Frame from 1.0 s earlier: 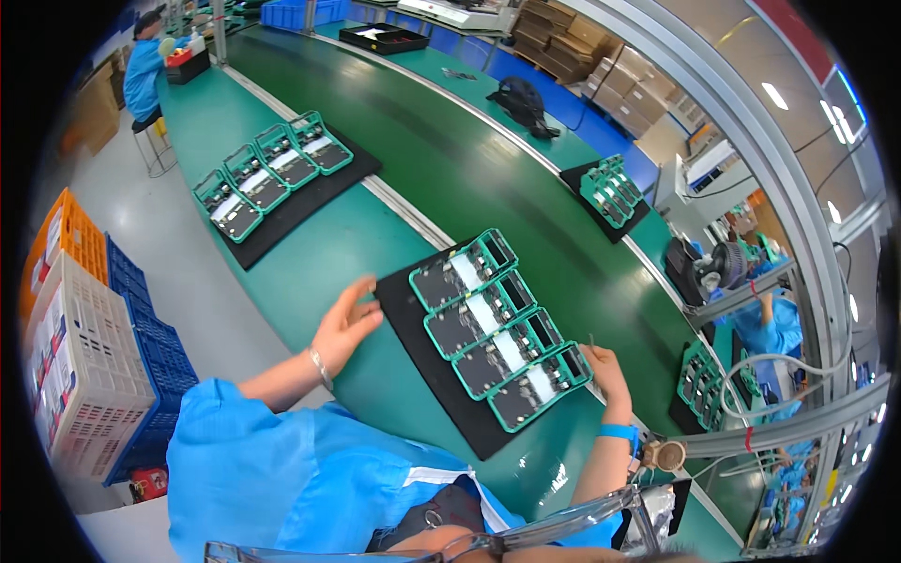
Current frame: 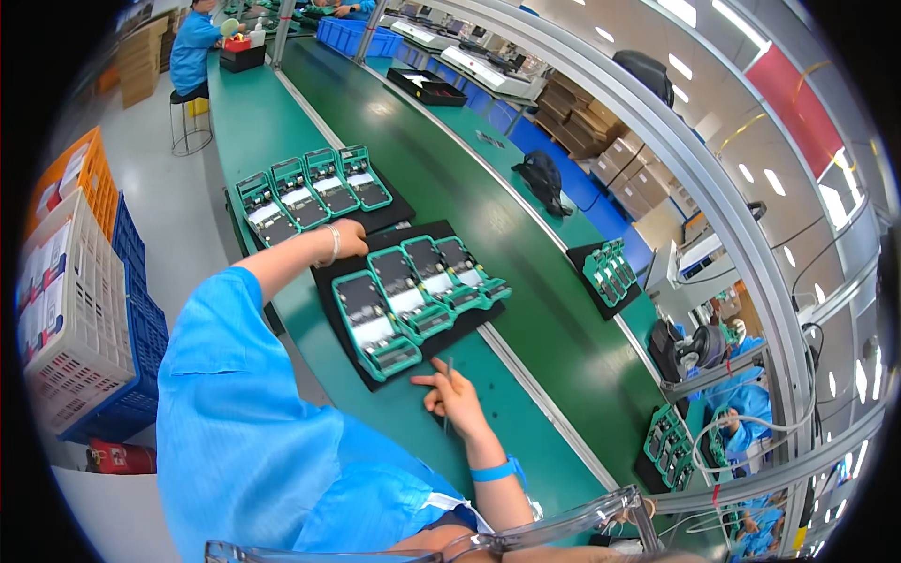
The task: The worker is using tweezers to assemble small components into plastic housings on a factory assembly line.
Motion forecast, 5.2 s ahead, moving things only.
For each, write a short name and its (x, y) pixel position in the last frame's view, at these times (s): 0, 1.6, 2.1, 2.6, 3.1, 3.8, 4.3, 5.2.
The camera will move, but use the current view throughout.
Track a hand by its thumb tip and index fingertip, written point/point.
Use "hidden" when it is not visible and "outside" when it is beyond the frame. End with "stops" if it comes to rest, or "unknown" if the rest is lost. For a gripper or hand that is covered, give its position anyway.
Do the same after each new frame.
black tray of four green housings: (408, 300) hidden (321, 202) stops
black tray of four green housings: (666, 450) (666, 450) (666, 450) (666, 450) (614, 386) (559, 378) (529, 388) (466, 398)
metal tweezers: (448, 394) (596, 435) (619, 450) (614, 443) (608, 439) (597, 432) (557, 453) (553, 550)
right hand: (439, 375)/(437, 362) (592, 437)/(593, 437) (617, 448)/(624, 458) (617, 447)/(616, 450) (550, 395)/(551, 397) (594, 427)/(593, 428) (550, 448)/(555, 451) (553, 536)/(543, 526)

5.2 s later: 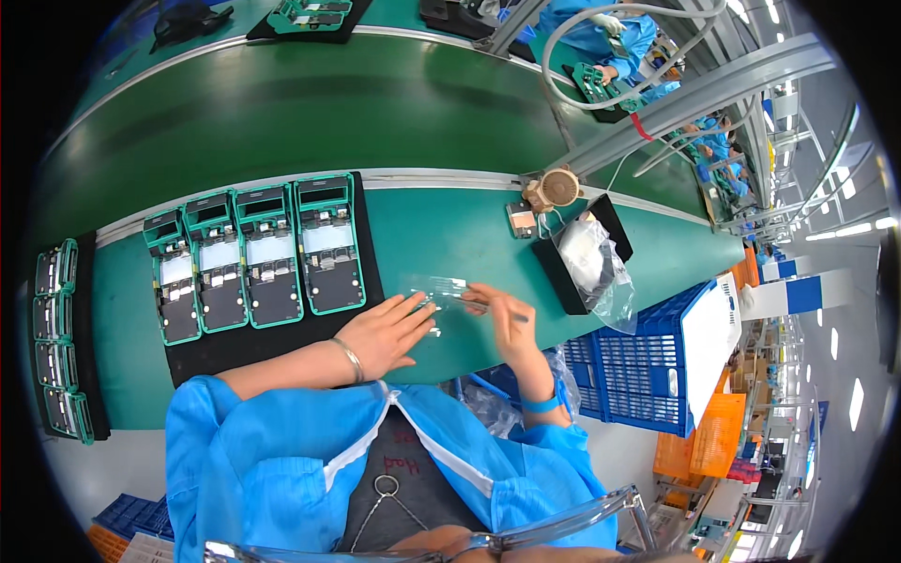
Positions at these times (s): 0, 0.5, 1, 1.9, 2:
metal tweezers: (504, 308) (452, 319) (418, 293) (333, 250) (333, 250)
clear plastic film sheet: (438, 300) (424, 307) (402, 330) (409, 334) (409, 334)
left hand: (410, 363)/(432, 325) (398, 367)/(420, 330) (387, 352)/(403, 316) (320, 283)/(318, 250) (320, 283)/(318, 250)
right hand: (489, 295)/(469, 293) (454, 341)/(447, 322) (418, 301)/(404, 281) (353, 274)/(332, 253) (353, 274)/(332, 253)

